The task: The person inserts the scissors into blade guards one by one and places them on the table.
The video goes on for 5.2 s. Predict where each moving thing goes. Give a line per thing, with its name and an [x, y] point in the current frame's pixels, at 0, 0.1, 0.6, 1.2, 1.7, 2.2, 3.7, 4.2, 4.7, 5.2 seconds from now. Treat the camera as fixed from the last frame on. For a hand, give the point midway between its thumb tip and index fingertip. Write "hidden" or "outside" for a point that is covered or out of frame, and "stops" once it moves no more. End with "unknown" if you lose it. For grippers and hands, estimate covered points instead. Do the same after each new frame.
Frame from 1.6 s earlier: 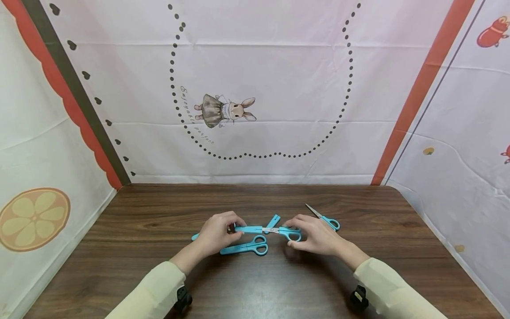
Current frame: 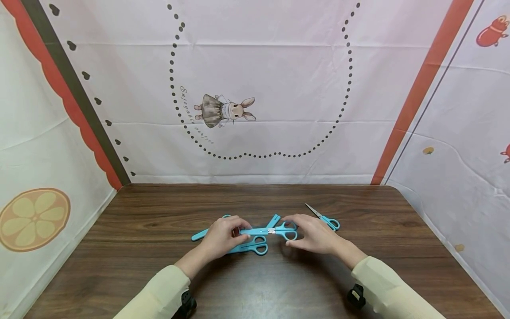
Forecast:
blue-handled scissors: [280, 231] [280, 230] [280, 229] [279, 228] [278, 228] [275, 227] [273, 231] [278, 234] [283, 234] [291, 233]
blue blade guard: [253, 231] [254, 231] [254, 230] [254, 229] [254, 229] [254, 228] [255, 231] [258, 234] [264, 235] [273, 234]
left hand: [247, 234] [247, 234] [247, 234] [247, 232] [247, 232] [246, 230] [249, 233] [250, 236] [255, 237] [263, 236]
right hand: [281, 232] [281, 232] [282, 230] [282, 229] [280, 230] [278, 227] [276, 232] [280, 236] [286, 235] [295, 235]

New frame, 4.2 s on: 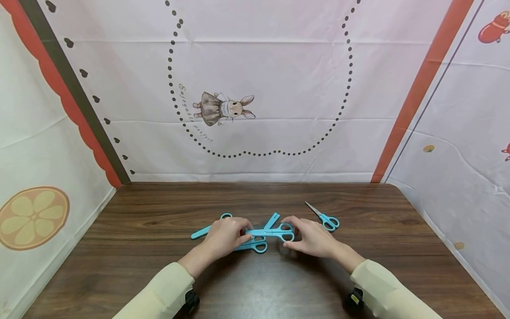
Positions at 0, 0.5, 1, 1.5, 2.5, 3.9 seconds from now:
blue-handled scissors: [277, 232] [283, 232] [291, 232] [301, 232] [310, 238] [310, 238]
blue blade guard: [257, 232] [264, 233] [272, 233] [283, 232] [293, 237] [294, 239]
left hand: [249, 235] [254, 236] [262, 234] [271, 234] [280, 238] [282, 240]
right hand: [279, 234] [285, 234] [294, 233] [304, 233] [313, 240] [314, 240]

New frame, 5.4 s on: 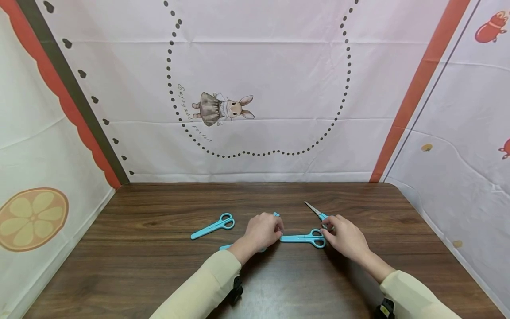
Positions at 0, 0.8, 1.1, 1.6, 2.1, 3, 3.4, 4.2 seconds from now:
left hand: [279, 232] [273, 223] [271, 222] [269, 223] [269, 225] [269, 226] [269, 224] [264, 227]
right hand: [320, 229] [322, 221] stops

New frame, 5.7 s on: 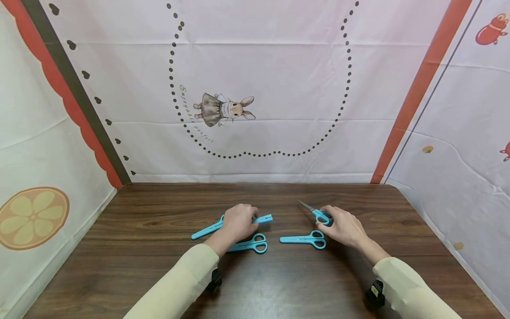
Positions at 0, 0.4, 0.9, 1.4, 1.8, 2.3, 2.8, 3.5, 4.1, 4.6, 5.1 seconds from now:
blue-handled scissors: [316, 213] [310, 212] [303, 216] [295, 221] [292, 223] [287, 227] [285, 229] [283, 228] [281, 229] stops
blue blade guard: [262, 219] [256, 219] [251, 220] [247, 220] [247, 220] [247, 222] [250, 224] [253, 225] stops
left hand: [255, 221] [250, 222] [244, 222] [240, 223] [240, 223] [240, 224] [243, 226] [246, 228] stops
right hand: [316, 219] [310, 220] [303, 223] [296, 228] [293, 229] [290, 233] [288, 235] [285, 233] [283, 233] [280, 234] [279, 232]

